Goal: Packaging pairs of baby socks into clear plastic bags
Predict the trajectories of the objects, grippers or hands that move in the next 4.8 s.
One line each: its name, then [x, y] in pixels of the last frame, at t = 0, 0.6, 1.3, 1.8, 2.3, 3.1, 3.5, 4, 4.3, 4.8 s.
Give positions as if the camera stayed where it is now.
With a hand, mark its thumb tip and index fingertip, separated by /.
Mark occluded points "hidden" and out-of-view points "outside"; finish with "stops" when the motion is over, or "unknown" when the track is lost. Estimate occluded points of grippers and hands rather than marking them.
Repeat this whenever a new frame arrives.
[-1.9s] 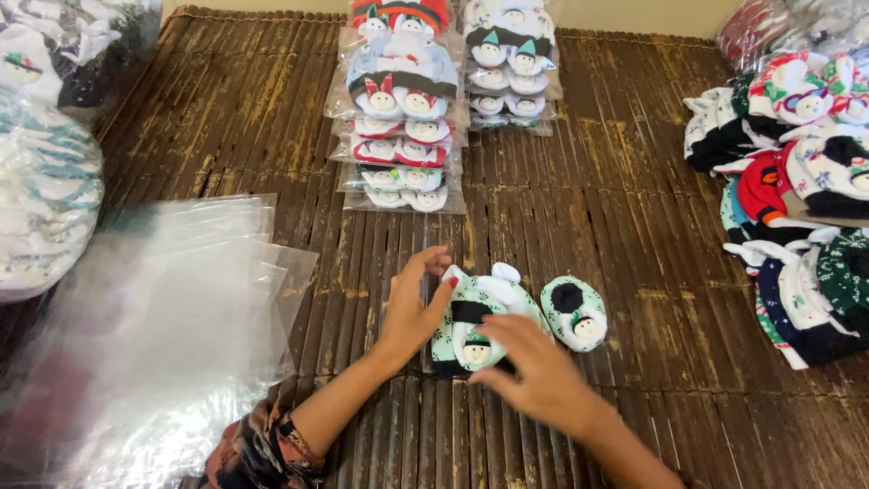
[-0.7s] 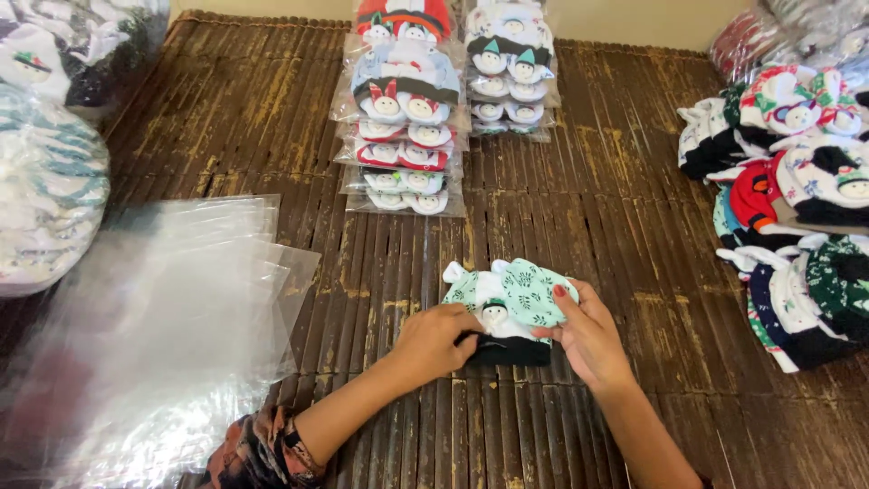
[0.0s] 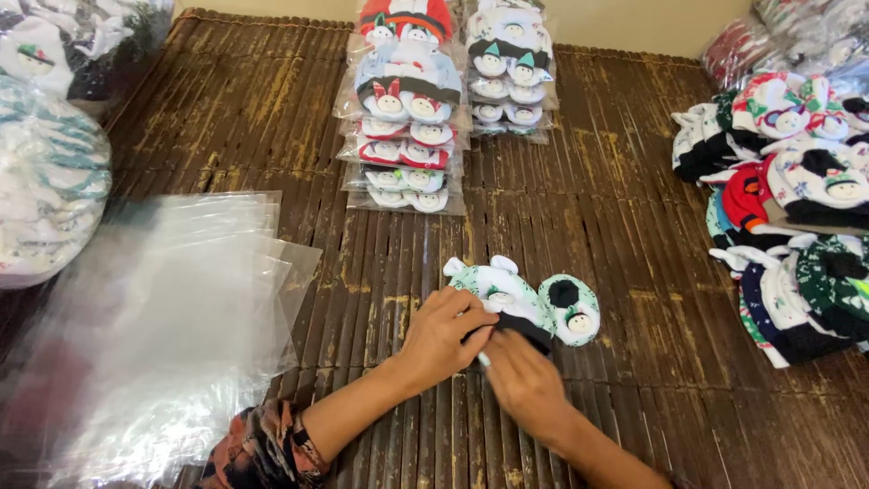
mint green baby sock: [486, 350] [490, 356] [481, 359] [481, 360] [483, 358] [501, 363] stops
mint green baby sock: [569, 310] [569, 310] [569, 310] [569, 310] [569, 310] [576, 305] [577, 305] [515, 348] [529, 348] [533, 355]
left hand: [486, 327]/[492, 319] [453, 353]/[475, 331] [448, 353]/[467, 328] [441, 356]/[465, 338] [443, 356]/[449, 352] [510, 345]/[514, 334] [499, 337]/[501, 331] [500, 323]/[506, 321] [522, 332]/[528, 328] [521, 335]/[527, 329]
right hand: [488, 356]/[486, 341] [515, 373]/[501, 359] [485, 372]/[490, 358] [491, 366]/[490, 359] [488, 357]/[491, 348] [575, 341]/[575, 315] [575, 329]/[571, 305] [515, 393]/[503, 369] [507, 399]/[491, 370] [520, 376]/[522, 348]

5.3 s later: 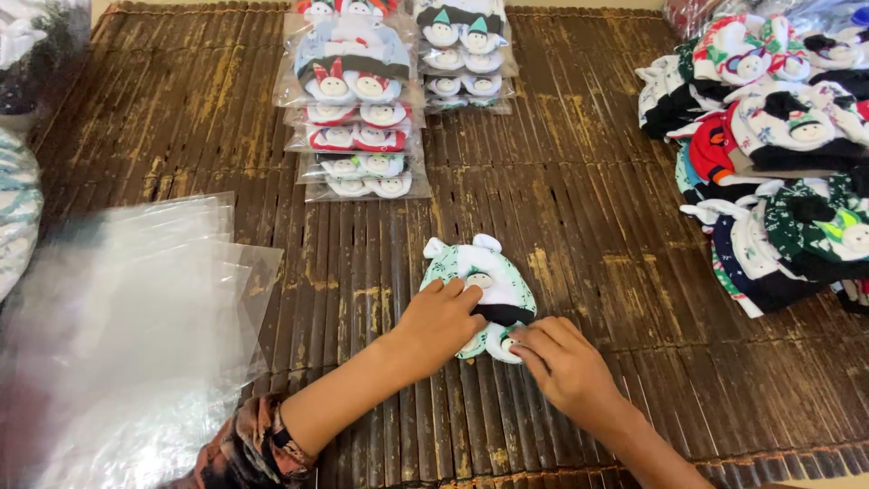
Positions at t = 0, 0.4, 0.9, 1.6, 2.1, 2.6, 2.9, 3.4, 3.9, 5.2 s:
mint green baby sock: [470, 348] [462, 343] [464, 343] [464, 346] [464, 342] [464, 338] [465, 337] [459, 334] [460, 333] [453, 326]
mint green baby sock: [505, 345] [504, 347] [500, 334] [494, 338] [495, 334] [493, 331] [495, 330] [504, 327] stops
left hand: [459, 329]/[469, 323] [462, 326]/[454, 320] [458, 330]/[461, 314] [471, 312]/[476, 296] [466, 318]/[476, 297] [469, 310]/[475, 305] [455, 319]/[462, 308] [448, 327]/[447, 323] [455, 311]/[478, 278] [178, 331]/[179, 330]
right hand: [516, 350]/[513, 337] [514, 341]/[510, 330] [514, 320]/[523, 322] [494, 336]/[494, 314] [501, 318]/[508, 317] [495, 316]/[506, 303] [507, 319]/[504, 305] [519, 303]/[510, 301] [507, 311]/[510, 296] [537, 307]/[528, 293]

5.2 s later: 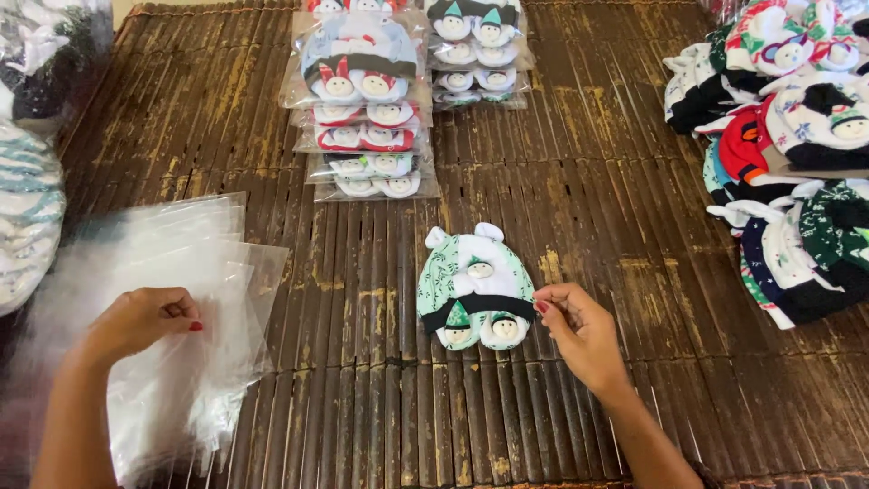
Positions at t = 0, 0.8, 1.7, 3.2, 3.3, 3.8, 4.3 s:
mint green baby hat: [475, 278] [475, 278] [475, 278] [517, 347] [515, 345] [503, 352] [494, 336]
mint green baby sock: [458, 330] hidden hidden [525, 411] [525, 410] [519, 418] [513, 415]
mint green baby sock: [504, 329] [504, 329] [504, 329] [567, 410] [564, 409] hidden hidden
clear plastic bag: [183, 346] [435, 251] [460, 261] [463, 259] [446, 254] [433, 253] [456, 270]
left hand: [193, 327]/[194, 327] [510, 358]/[494, 291] [469, 335]/[492, 315] [482, 338]/[502, 315] [484, 330]/[495, 311] [482, 295]/[489, 294] [511, 350]/[529, 311]
right hand: [544, 313]/[536, 298] [485, 301]/[477, 307] [531, 274]/[523, 290] [553, 358]/[555, 346] [549, 354]/[561, 326] [497, 367]/[479, 335] [489, 365]/[487, 315]

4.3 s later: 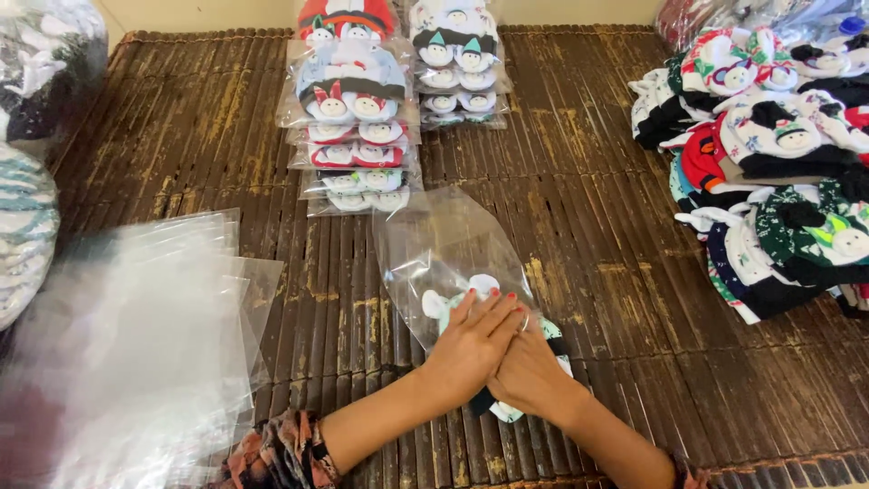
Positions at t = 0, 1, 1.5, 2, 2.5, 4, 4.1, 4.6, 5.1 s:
mint green baby hat: [486, 333] [477, 333] [468, 309] [494, 321] [497, 311] [475, 244] [475, 244] [476, 246] [480, 238]
mint green baby sock: [505, 410] [494, 402] hidden hidden hidden [464, 291] [464, 292] [462, 293] [461, 268]
mint green baby sock: hidden [532, 380] [527, 357] [527, 390] hidden [504, 288] [504, 289] [504, 292] [508, 268]
clear plastic bag: [448, 272] [440, 270] [435, 282] [490, 294] [486, 290] [481, 281] [481, 280] [480, 281] [483, 252]
left hand: [502, 346]/[518, 309] [498, 339]/[508, 303] [513, 356]/[525, 318] [509, 384]/[532, 346] [506, 366]/[531, 337] [429, 307]/[412, 266] [430, 313]/[412, 263] [422, 312]/[413, 293] [417, 290]/[414, 284]
right hand: [481, 363]/[478, 315] [521, 347]/[514, 322] [528, 328]/[518, 301] [583, 394]/[561, 369] [493, 409]/[504, 372] [566, 291]/[564, 298] [547, 286]/[546, 298] [550, 295]/[549, 304] [557, 272]/[553, 277]

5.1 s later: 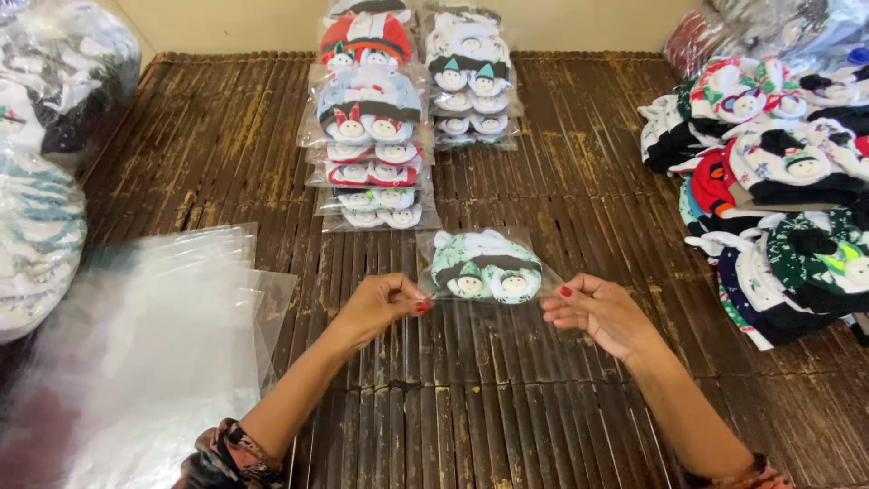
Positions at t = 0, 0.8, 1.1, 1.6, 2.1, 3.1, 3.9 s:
mint green baby hat: [486, 254] [485, 267] [508, 224] [480, 174] stops
mint green baby sock: [467, 283] [474, 313] [493, 259] [467, 204] stops
mint green baby sock: [513, 284] [517, 311] [531, 265] [503, 204] stops
clear plastic bag: [489, 268] [485, 279] [508, 237] [482, 185] [482, 177] stops
stack of baby hats and socks: [792, 278] [792, 278] [792, 278] [792, 278] [792, 278] [818, 260] [718, 287]
left hand: [424, 304]/[421, 298] [441, 315]/[425, 280] [461, 259]/[464, 238] [467, 229]/[472, 212] [475, 285]/[481, 274] [450, 317]/[458, 306] [455, 328]/[464, 318]
right hand: [562, 288]/[558, 293] [543, 300]/[555, 280] [560, 269]/[557, 249] [527, 209]/[520, 191] [551, 239]/[555, 209] [711, 290]/[717, 285] [604, 325]/[596, 303]

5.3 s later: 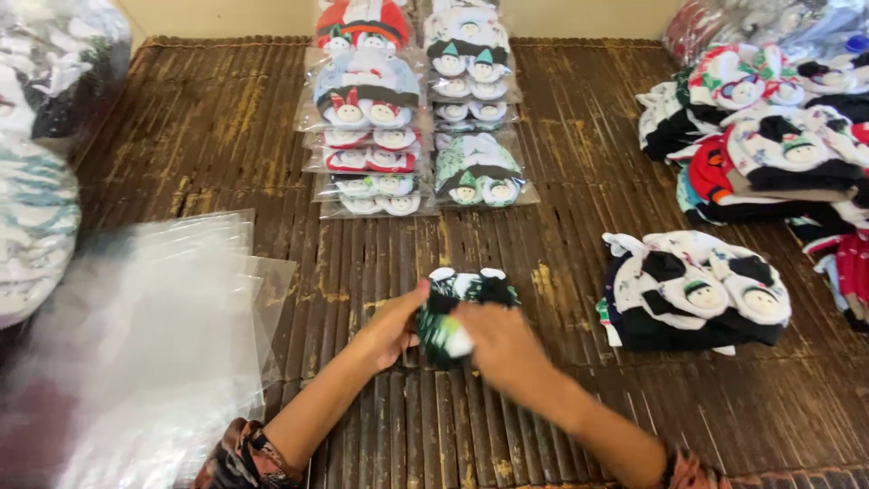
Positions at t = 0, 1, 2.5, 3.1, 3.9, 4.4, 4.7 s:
dark green baby sock: [445, 326] [439, 328] [513, 327] [463, 360] [442, 370] [439, 377] [439, 380]
dark green baby sock: [494, 295] [499, 303] [534, 303] stops
left hand: [430, 278]/[434, 292] [426, 292]/[409, 256] [435, 334]/[443, 331] [456, 336]/[461, 329] [423, 365]/[432, 347] [417, 355]/[428, 349] [417, 355]/[427, 348]
right hand: [463, 335]/[450, 315] [509, 294]/[518, 279] [506, 349]/[511, 309] [474, 361]/[465, 342] [458, 395]/[447, 374] [448, 400]/[442, 383] [449, 405]/[440, 389]

